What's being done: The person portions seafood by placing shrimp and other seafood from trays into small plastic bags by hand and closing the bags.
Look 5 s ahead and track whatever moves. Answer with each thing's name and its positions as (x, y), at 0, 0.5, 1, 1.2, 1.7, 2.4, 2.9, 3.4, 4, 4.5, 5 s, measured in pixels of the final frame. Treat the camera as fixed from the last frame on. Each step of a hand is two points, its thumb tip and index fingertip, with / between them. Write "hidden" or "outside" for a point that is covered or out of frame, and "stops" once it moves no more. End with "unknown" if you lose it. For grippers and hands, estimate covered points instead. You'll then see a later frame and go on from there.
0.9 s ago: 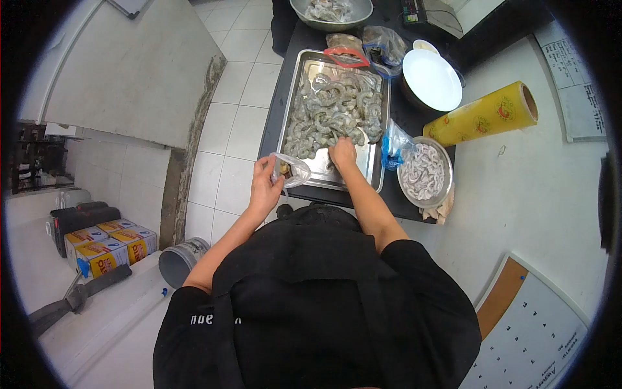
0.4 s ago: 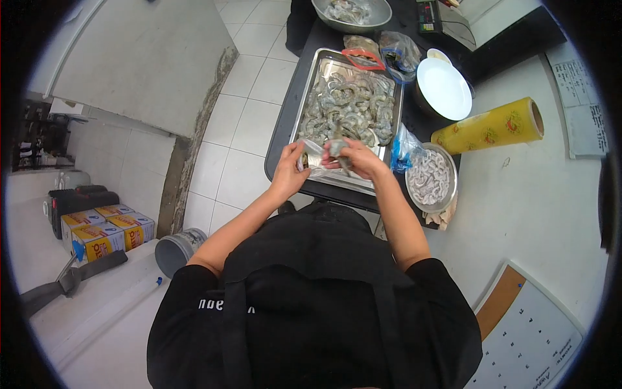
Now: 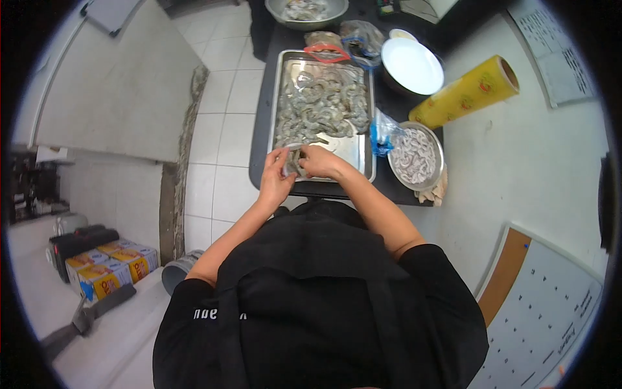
small clear plastic bag: (294, 162) (309, 157) (318, 162) (317, 162) (321, 163) (318, 165) (308, 160) (286, 162) (270, 144) (245, 126) (265, 131)
handful of raw grey shrimp: (296, 159) (307, 154) (315, 160) (316, 160) (320, 161) (314, 164) hidden hidden hidden hidden hidden
handful of white squid rings: hidden hidden (430, 169) (442, 159) (428, 161) (415, 138) (308, 159) (285, 171) hidden hidden hidden
left hand: (293, 176)/(288, 149) (303, 165)/(300, 137) (310, 169)/(309, 142) (309, 169)/(309, 141) (312, 169)/(312, 144) (310, 172)/(307, 146) (310, 172)/(308, 141) (275, 165)/(276, 144) (261, 136)/(257, 119) (280, 144)/(284, 122) (286, 126)/(294, 126)
right hand: (300, 163)/(302, 154) (419, 168)/(421, 166) (431, 165)/(434, 168) (439, 159)/(439, 158) (427, 160)/(429, 158) (421, 139)/(423, 136) (315, 157)/(312, 154) (299, 147)/(301, 147) (273, 132)/(269, 120) (228, 123)/(231, 109) (211, 67)/(226, 61)

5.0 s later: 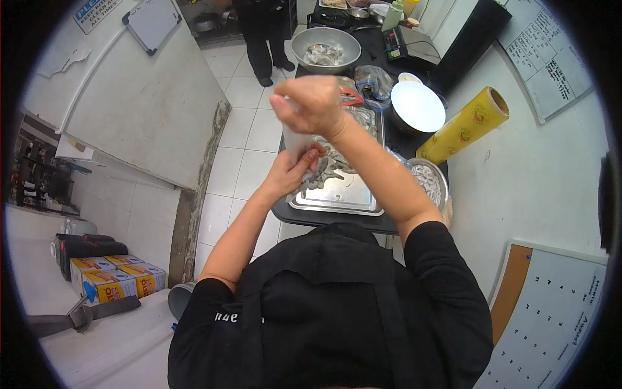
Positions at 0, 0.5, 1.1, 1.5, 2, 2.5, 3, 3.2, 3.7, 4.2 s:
small clear plastic bag: (302, 151) (332, 124) (300, 167) (311, 186) (283, 176) (281, 185) (287, 192) (286, 188) (292, 167) (312, 176)
left hand: (317, 150)/(322, 153) (295, 145)/(295, 144) (277, 157)/(279, 152) (304, 168)/(306, 164) (282, 182)/(281, 179) (278, 192)/(282, 192) (289, 198)/(286, 196) (287, 189)/(289, 189) (298, 168)/(290, 161) (312, 174)/(307, 174)
right hand: (272, 94)/(282, 93) (273, 171)/(250, 150) (304, 170)/(314, 174) (307, 161)/(304, 168) (287, 161)/(286, 173) (282, 196)/(285, 194) (291, 194)/(293, 193) (289, 186)/(290, 187) (300, 168)/(302, 165) (316, 159)/(317, 157)

